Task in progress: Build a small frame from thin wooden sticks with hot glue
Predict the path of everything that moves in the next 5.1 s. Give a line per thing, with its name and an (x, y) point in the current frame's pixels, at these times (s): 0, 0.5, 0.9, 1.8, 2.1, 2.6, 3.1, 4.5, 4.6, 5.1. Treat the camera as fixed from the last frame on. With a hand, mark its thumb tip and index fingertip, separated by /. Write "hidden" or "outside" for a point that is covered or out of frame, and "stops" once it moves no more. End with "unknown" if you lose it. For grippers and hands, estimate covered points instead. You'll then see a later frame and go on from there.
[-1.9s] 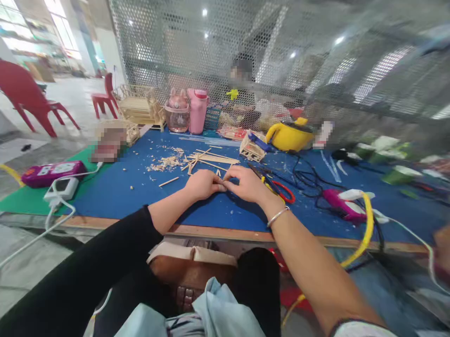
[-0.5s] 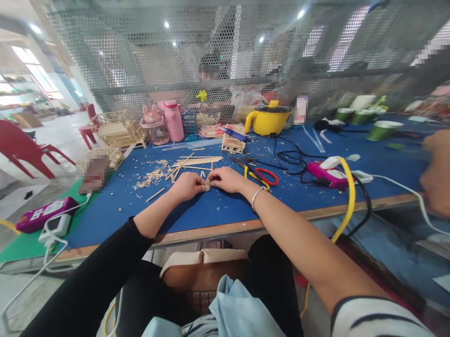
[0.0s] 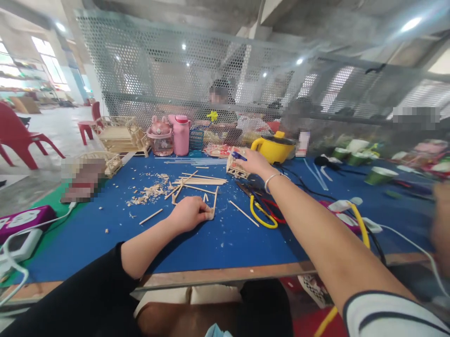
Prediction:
blue hot glue gun: (240, 156) (245, 173) (253, 198) (241, 196) (257, 218) (239, 223) (238, 222) (240, 221) (247, 212) (238, 159)
left hand: (213, 216)/(212, 217) (212, 215)/(212, 215) (198, 206)/(201, 207) (196, 209)/(196, 214) (201, 216)/(205, 220) (205, 219)/(205, 222) (205, 219)/(205, 221) (205, 218)/(204, 221) (205, 218)/(204, 220) (199, 212)/(201, 219)

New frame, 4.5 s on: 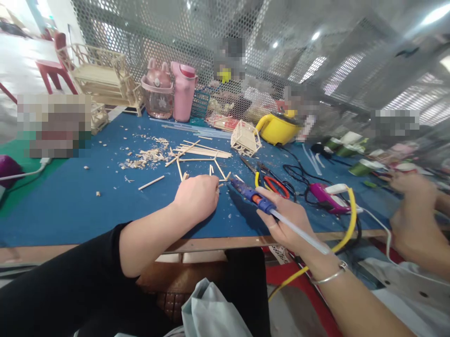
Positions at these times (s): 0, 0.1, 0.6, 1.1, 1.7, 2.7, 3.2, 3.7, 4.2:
blue hot glue gun: (252, 196) (261, 187) (250, 132) (257, 137) stops
left hand: (215, 190)/(212, 193) (215, 189)/(212, 192) (209, 184)/(209, 190) (220, 185)/(220, 186) (214, 187)/(216, 182) (212, 186)/(215, 185) (213, 186)/(217, 185) (218, 182)/(219, 181) (220, 184)/(221, 184)
right hand: (261, 209)/(257, 188) (268, 194)/(266, 174) (252, 133)/(253, 131) (236, 172)/(225, 170) (224, 177)/(222, 181) (225, 180)/(222, 186) (234, 171)/(221, 169) (223, 187)/(218, 185) (221, 191)/(218, 187)

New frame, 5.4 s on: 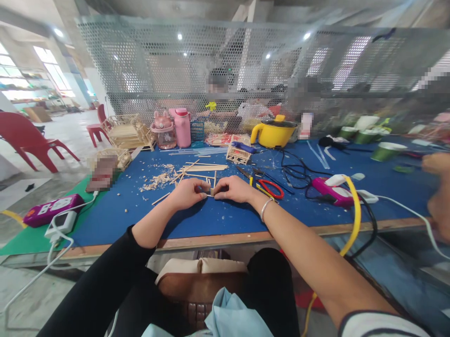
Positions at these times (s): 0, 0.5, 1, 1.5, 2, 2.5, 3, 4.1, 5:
wooden stick frame: (200, 183) (197, 180) (199, 181) (201, 183) (199, 183) (195, 152) (192, 158) (206, 163) (225, 155)
left hand: (204, 195)/(209, 190) (209, 196)/(211, 194) (210, 196)/(212, 194) (201, 194)/(205, 197) (200, 193)/(204, 197) (189, 152)/(192, 155) (185, 153)/(186, 156) (188, 156)/(186, 151) (217, 173)/(218, 173)
right hand: (216, 197)/(214, 195) (219, 195)/(215, 193) (213, 197)/(213, 196) (214, 197)/(210, 199) (211, 195)/(209, 196) (219, 167)/(220, 162) (206, 165)/(209, 164) unknown

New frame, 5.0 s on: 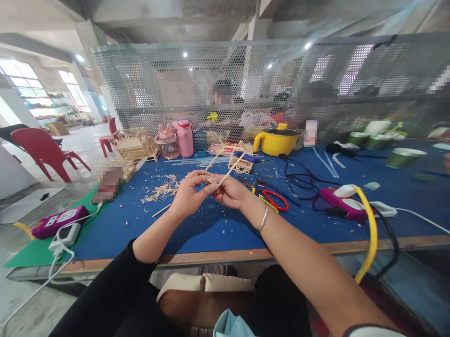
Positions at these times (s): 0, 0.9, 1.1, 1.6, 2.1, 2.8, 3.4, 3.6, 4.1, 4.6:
wooden stick frame: (224, 167) (201, 186) (200, 194) (212, 186) (209, 203) (202, 200) (203, 200) (202, 199) (206, 172) (195, 180)
left hand: (215, 185)/(217, 185) (179, 181)/(182, 179) (182, 191)/(183, 183) (191, 186)/(187, 182) (194, 199)/(196, 190) (206, 219)/(211, 216) (208, 219)/(210, 219) (204, 218)/(211, 209) (198, 185)/(202, 183) (193, 175)/(192, 174)
right hand: (207, 182)/(202, 175) (219, 198)/(211, 200) (216, 209)/(207, 205) (218, 203)/(211, 197) (238, 188)/(228, 182) (212, 223)/(213, 219) (210, 221)/(213, 222) (213, 220)/(210, 220) (217, 187)/(215, 177) (209, 189)/(206, 184)

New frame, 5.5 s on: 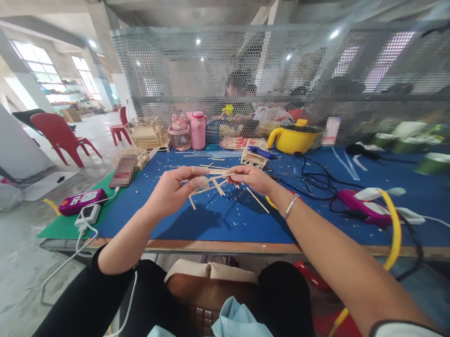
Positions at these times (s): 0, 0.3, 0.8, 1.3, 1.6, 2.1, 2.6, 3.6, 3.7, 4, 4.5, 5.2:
wooden stick frame: (210, 183) (210, 185) (210, 202) (206, 201) (227, 176) (212, 190) (211, 190) (214, 187) (213, 187) (216, 187) (214, 188) (212, 188)
left hand: (206, 180)/(209, 172) (217, 189)/(222, 179) (212, 166)/(208, 172) (223, 172)/(220, 170) (222, 167)/(224, 166) (187, 195)/(194, 197) (191, 200)/(195, 197) (203, 199)/(204, 198) (203, 199)/(204, 198) (189, 192)/(189, 183) (200, 196)/(201, 198) (219, 206)/(219, 205)
right hand: (230, 177)/(223, 177) (227, 175)/(220, 175) (229, 185)/(220, 196) (226, 171)/(228, 186) (261, 147)/(243, 163) (227, 193)/(227, 193) (227, 188)/(225, 189) (235, 200)/(233, 200) (235, 200)/(233, 200) (246, 186)/(234, 173) (234, 194)/(229, 188) (229, 185)/(223, 179)

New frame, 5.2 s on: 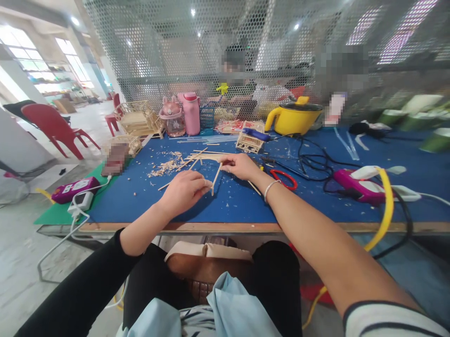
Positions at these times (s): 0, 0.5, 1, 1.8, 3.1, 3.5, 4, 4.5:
wooden stick frame: (204, 172) (198, 170) (196, 169) (193, 168) (192, 168) (195, 170) stops
short wooden stick: hidden (227, 167) (225, 166) (220, 170) (219, 175) (208, 194) (210, 189) (209, 184)
left hand: (208, 189)/(210, 189) (205, 181)/(208, 172) (188, 182)/(192, 176) (185, 181)/(189, 176) (191, 182)/(194, 176) (208, 191)/(213, 191) (202, 189)/(205, 183) (205, 184)/(210, 157)
right hand: (222, 168)/(216, 163) (251, 149)/(248, 149) (226, 171)/(227, 171) (231, 172)/(225, 174) (225, 182)/(222, 175) (212, 198)/(209, 191) (211, 192)/(209, 193) (213, 186)/(213, 188)

